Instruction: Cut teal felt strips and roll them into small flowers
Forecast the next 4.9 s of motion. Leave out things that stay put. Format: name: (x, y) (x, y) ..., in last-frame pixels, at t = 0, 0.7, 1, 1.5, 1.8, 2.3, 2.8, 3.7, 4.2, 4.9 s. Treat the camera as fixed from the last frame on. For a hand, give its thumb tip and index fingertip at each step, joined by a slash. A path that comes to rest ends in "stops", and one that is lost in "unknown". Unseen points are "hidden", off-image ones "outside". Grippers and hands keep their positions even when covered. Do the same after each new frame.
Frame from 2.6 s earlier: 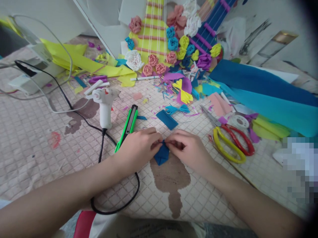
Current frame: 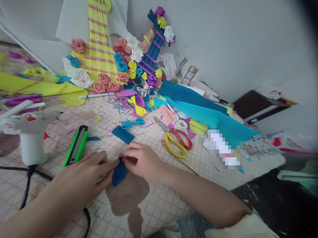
right hand: (124, 160)/(118, 162) (121, 156)/(120, 156) (121, 157)/(121, 157) (119, 157)/(123, 155) (126, 152)/(131, 152) (222, 126)/(215, 127) (217, 135)/(216, 134) (231, 158)/(234, 152) (230, 154)/(231, 152) (215, 146)/(213, 143)

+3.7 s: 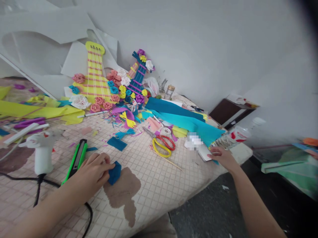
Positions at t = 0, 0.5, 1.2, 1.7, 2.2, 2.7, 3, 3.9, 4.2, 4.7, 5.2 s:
folded teal piece with pointed ends: (114, 173) (114, 173) (112, 175) (112, 177) (110, 178) (110, 180) (106, 178) (113, 161) (113, 171) (118, 169) (119, 168)
left hand: (109, 170)/(115, 171) (108, 170)/(115, 171) (109, 168)/(115, 169) (109, 171)/(119, 160) (107, 168)/(116, 160) (106, 162)/(114, 151) (108, 159)/(114, 150) (112, 157)/(106, 172) (113, 162)/(114, 167) (114, 166)/(118, 166) (114, 163)/(116, 162)
right hand: (208, 154)/(210, 150) (208, 151)/(209, 149) (191, 145)/(191, 143) (138, 163)/(135, 162) (115, 169)/(112, 170) (116, 170)/(113, 170) (118, 171)/(116, 170) (124, 161)/(121, 165) (128, 163)/(126, 168) (129, 165)/(125, 168) (132, 163)/(128, 169)

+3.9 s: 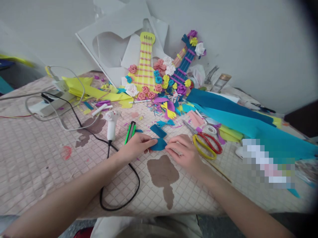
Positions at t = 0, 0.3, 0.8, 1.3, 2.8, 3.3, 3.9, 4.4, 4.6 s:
folded teal piece with pointed ends: (158, 145) (157, 153) (161, 153) (162, 152) (161, 150) stops
left hand: (158, 140)/(152, 152) (158, 146)/(157, 150) (158, 150)/(160, 150) (158, 146)/(158, 146) (158, 155)/(155, 157) (158, 153)/(158, 156) (157, 151)/(156, 154) (155, 153)/(155, 153) (155, 153)/(155, 153)
right hand: (168, 148)/(166, 151) (170, 150)/(168, 155) (171, 153)/(168, 154) (173, 151)/(170, 156) (168, 151)/(169, 154) stops

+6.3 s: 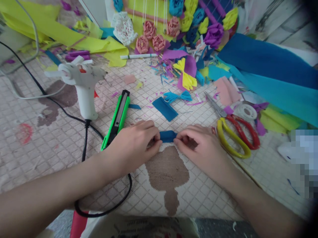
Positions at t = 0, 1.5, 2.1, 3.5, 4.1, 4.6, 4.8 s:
folded teal piece with pointed ends: (166, 136) (167, 137) (168, 137) (160, 136) (169, 142) (167, 145) (167, 151)
left hand: (159, 140)/(156, 144) (157, 139)/(155, 140) (157, 139)/(153, 142) (160, 143)/(160, 124) (161, 135)/(158, 144) (166, 142)/(157, 151) (166, 148)/(152, 158)
right hand: (177, 139)/(180, 145) (173, 150)/(163, 145) (181, 149)/(174, 150) (161, 134)/(160, 137) (164, 125)/(163, 127) (182, 130)/(173, 119) (183, 138)/(174, 137)

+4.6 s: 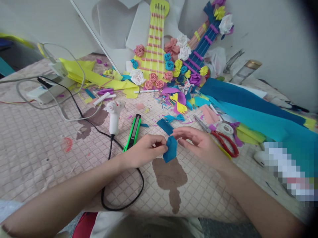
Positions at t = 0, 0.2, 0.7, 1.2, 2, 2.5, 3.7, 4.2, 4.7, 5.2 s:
left hand: (169, 148)/(164, 154) (169, 151)/(161, 158) (161, 142)/(163, 144) (160, 149)/(159, 152) (163, 150)/(164, 150) (163, 151)/(164, 153) unknown
right hand: (179, 140)/(172, 133) (180, 145)/(174, 143) (182, 144)/(178, 147) (179, 150)/(176, 150) (178, 151)/(177, 154) (177, 151)/(176, 152) (171, 161)/(164, 154) (169, 163)/(165, 156) (180, 150)/(177, 151) (177, 150)/(177, 153)

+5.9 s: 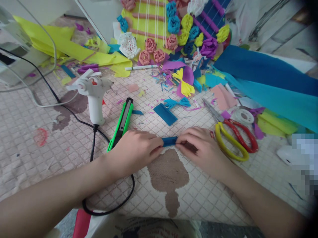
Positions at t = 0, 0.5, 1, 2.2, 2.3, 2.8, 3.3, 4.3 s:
left hand: (161, 147)/(157, 150) (158, 148)/(158, 144) (159, 147)/(158, 149) (158, 144)/(156, 146) (159, 144)/(156, 146) (158, 143)/(156, 143) (157, 143)/(156, 145) (157, 144)/(156, 146)
right hand: (178, 144)/(178, 147) (178, 144)/(178, 147) (178, 144)/(179, 147) (179, 142)/(179, 147) (180, 143)/(179, 147) (179, 141)/(181, 145) (179, 141)/(181, 145) (173, 151)/(167, 148)

